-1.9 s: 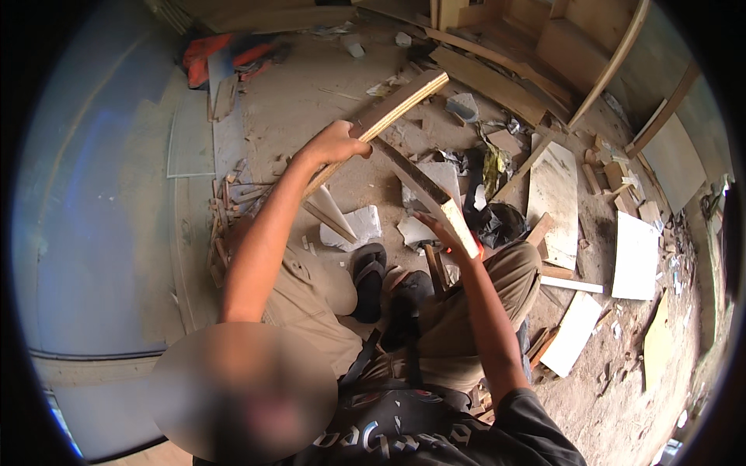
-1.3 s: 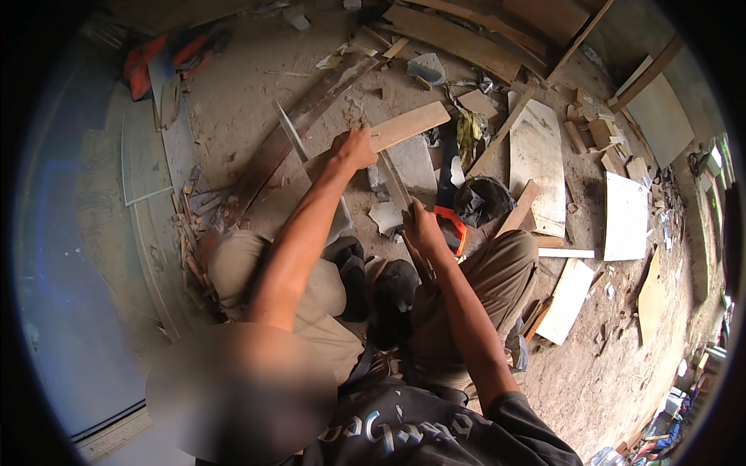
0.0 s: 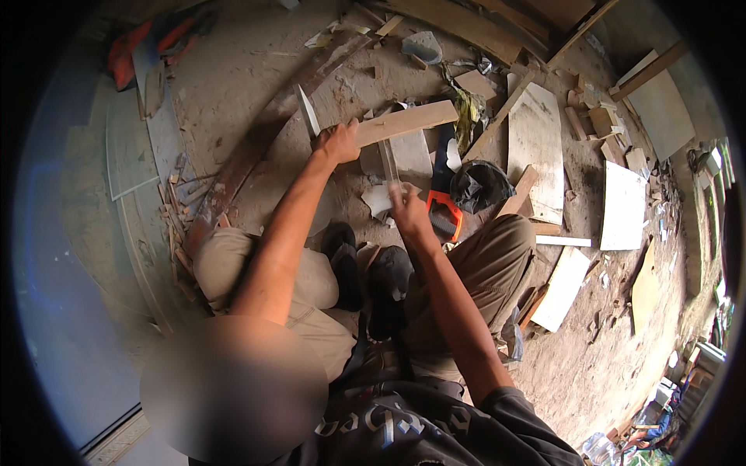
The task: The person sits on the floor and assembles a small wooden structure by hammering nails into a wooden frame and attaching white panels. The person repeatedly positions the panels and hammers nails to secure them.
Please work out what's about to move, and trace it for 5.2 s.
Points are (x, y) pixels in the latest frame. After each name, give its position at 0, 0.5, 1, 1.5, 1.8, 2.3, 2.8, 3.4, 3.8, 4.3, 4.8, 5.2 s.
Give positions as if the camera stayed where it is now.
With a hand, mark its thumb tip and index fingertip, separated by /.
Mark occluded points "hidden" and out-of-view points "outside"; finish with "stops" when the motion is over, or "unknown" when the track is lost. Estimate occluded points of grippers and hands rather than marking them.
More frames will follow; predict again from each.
wooden frame with two white panels: (379, 132) (380, 129) (379, 129) (381, 129) (383, 129) (380, 129) (382, 129) (377, 130) (373, 131) (381, 130) (384, 132) (360, 125)
claw hammer with wooden handle: hidden (412, 234) (434, 220) (421, 234) (446, 227) (408, 226) (437, 200) (411, 142) (406, 128) (423, 102) (410, 141) (475, 161)
left hand: (355, 146)/(354, 124) (355, 146)/(355, 124) (354, 148)/(353, 124) (353, 145)/(354, 125) (353, 144)/(355, 123) (352, 144)/(354, 126) (351, 144)/(354, 126) (350, 143)/(354, 127) (350, 142)/(354, 127) (353, 144)/(358, 126) (355, 141)/(362, 122) (333, 142)/(332, 125)
right hand: (405, 186)/(409, 195) (410, 246)/(417, 243) (431, 237)/(437, 237) (426, 247)/(428, 246) (437, 238)/(441, 246) (412, 199)/(407, 216) (421, 205)/(422, 223) (410, 175)/(418, 182) (401, 166)/(409, 166) (408, 149)/(418, 150) (412, 162)/(425, 163) (454, 191)/(457, 191)

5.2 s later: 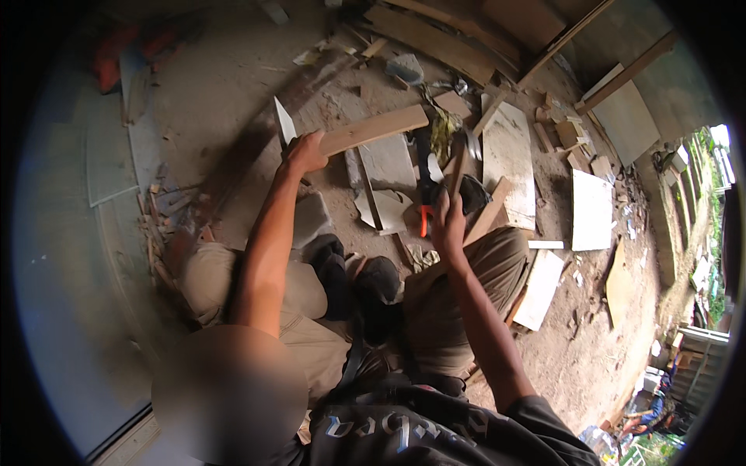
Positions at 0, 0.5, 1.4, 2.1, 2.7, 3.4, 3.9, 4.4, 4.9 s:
wooden frame with two white panels: (350, 137) (225, 209) (255, 199) (239, 215) (265, 210) (250, 224) (260, 225) (266, 220) (264, 218)
claw hammer with wooden handle: (458, 170) (329, 278) stops
left hand: (323, 153)/(323, 137) (200, 224)/(212, 195) (244, 243)/(269, 204) (97, 288)/(114, 208) (137, 219)/(144, 221) (130, 231)/(139, 234) (129, 229)/(139, 234) (132, 228)/(142, 230) (137, 224)/(146, 222)
right hand: (441, 197)/(442, 198) (399, 199)/(410, 191) (381, 187)/(393, 181) (385, 213)/(375, 217) (391, 210)/(387, 213) (380, 218)/(373, 220) (386, 214)/(379, 213) (393, 211)/(384, 211) (390, 216)/(382, 216)

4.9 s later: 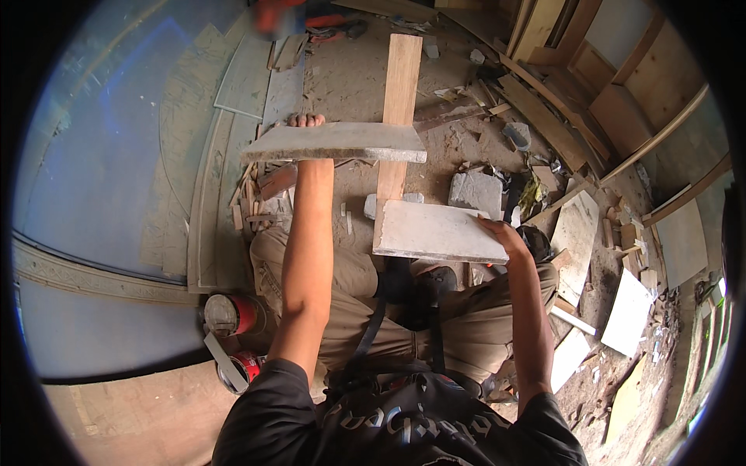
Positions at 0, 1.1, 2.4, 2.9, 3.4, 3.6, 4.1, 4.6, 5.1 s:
wooden frame with two white panels: (393, 174) (388, 184) (395, 205) (405, 199) (400, 180) (392, 176) (400, 156) (384, 172) (378, 182)
left hand: (283, 124)/(292, 128) (384, 165)/(386, 167) (399, 194)/(393, 166) (418, 184)/(419, 183) (408, 167)/(409, 171) (402, 169)/(402, 169) (387, 160)/(373, 150) (370, 184)/(368, 161) (387, 193)/(363, 180)
right hand: (481, 218)/(472, 220) (469, 231)/(460, 231) (414, 196)/(400, 164) (414, 194)/(408, 160) (450, 171)/(457, 137) (469, 174)/(469, 164) (496, 213)/(500, 212) (500, 243)/(501, 245) (501, 246)/(505, 245)

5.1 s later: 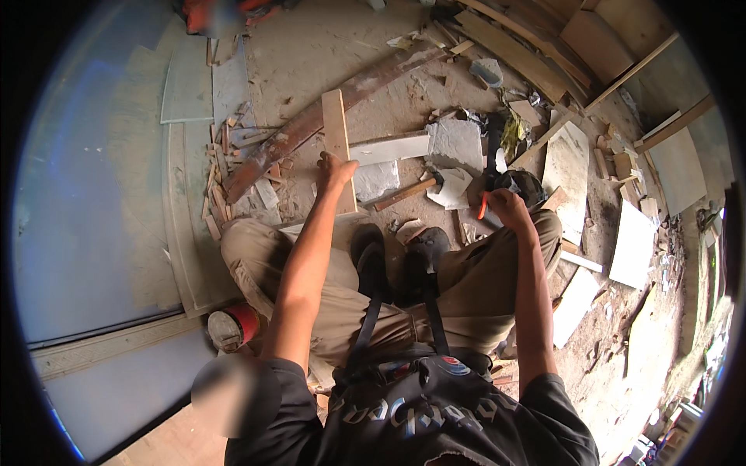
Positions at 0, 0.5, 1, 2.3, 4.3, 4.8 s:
wooden frame with two white panels: (343, 154) (337, 169) (347, 174) (390, 131) (433, 126) (426, 128)
left hand: (355, 164)/(327, 155) (357, 180)/(318, 171) (367, 188)/(328, 182) (402, 132)/(380, 131) (444, 131)/(421, 119) (438, 134)/(412, 120)
right hand: (490, 198)/(494, 195) (456, 189)/(461, 182) (430, 201)/(436, 194) (445, 195)/(461, 184) stops

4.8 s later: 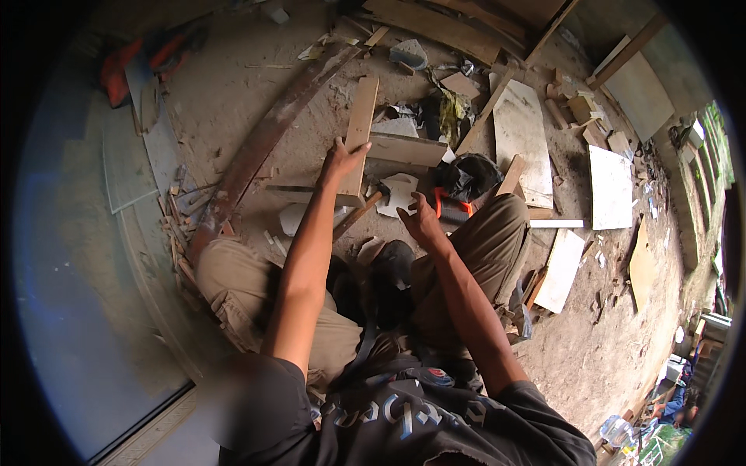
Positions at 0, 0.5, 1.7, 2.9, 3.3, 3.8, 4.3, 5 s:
claw hammer with wooden handle: (360, 212) (360, 212) (360, 212) (360, 212) (360, 212) (360, 212) (363, 215) (382, 204)
small metal nail: hidden hidden hidden hidden (537, 289) (317, 229) (325, 148) (359, 129)
left hand: (369, 147)/(341, 138) (364, 159)/(347, 140) (515, 220)/(512, 216) (521, 296)/(514, 288) (533, 293)/(535, 288) (314, 225)/(314, 226) (323, 156)/(324, 149) (360, 130)/(360, 130)
right hand: (398, 212)/(413, 194) (399, 207)/(413, 191) (515, 268)/(511, 275) (496, 307)/(493, 306) (537, 300)/(532, 294) (393, 200)/(394, 210) (374, 196)/(383, 203) (375, 201)/(382, 207)

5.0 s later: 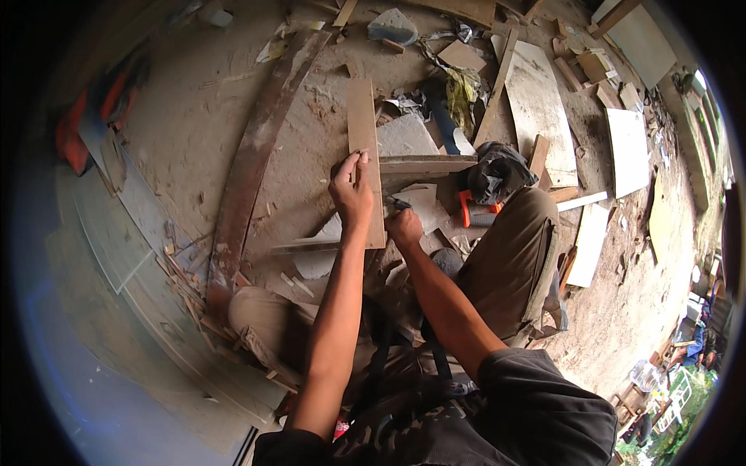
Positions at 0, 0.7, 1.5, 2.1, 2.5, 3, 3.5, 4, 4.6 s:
claw hammer with wooden handle: (399, 213) (440, 220) (463, 177) (459, 173) (459, 172) (467, 177) (436, 182) (411, 167) (395, 169)
right hand: (391, 214)/(400, 218) (428, 222)/(443, 218) (459, 139)/(474, 143) (459, 140)/(472, 144) (458, 138)/(472, 141) (473, 137)/(482, 144) (422, 169)/(422, 157) (406, 170)/(409, 159) (393, 178)/(394, 159)

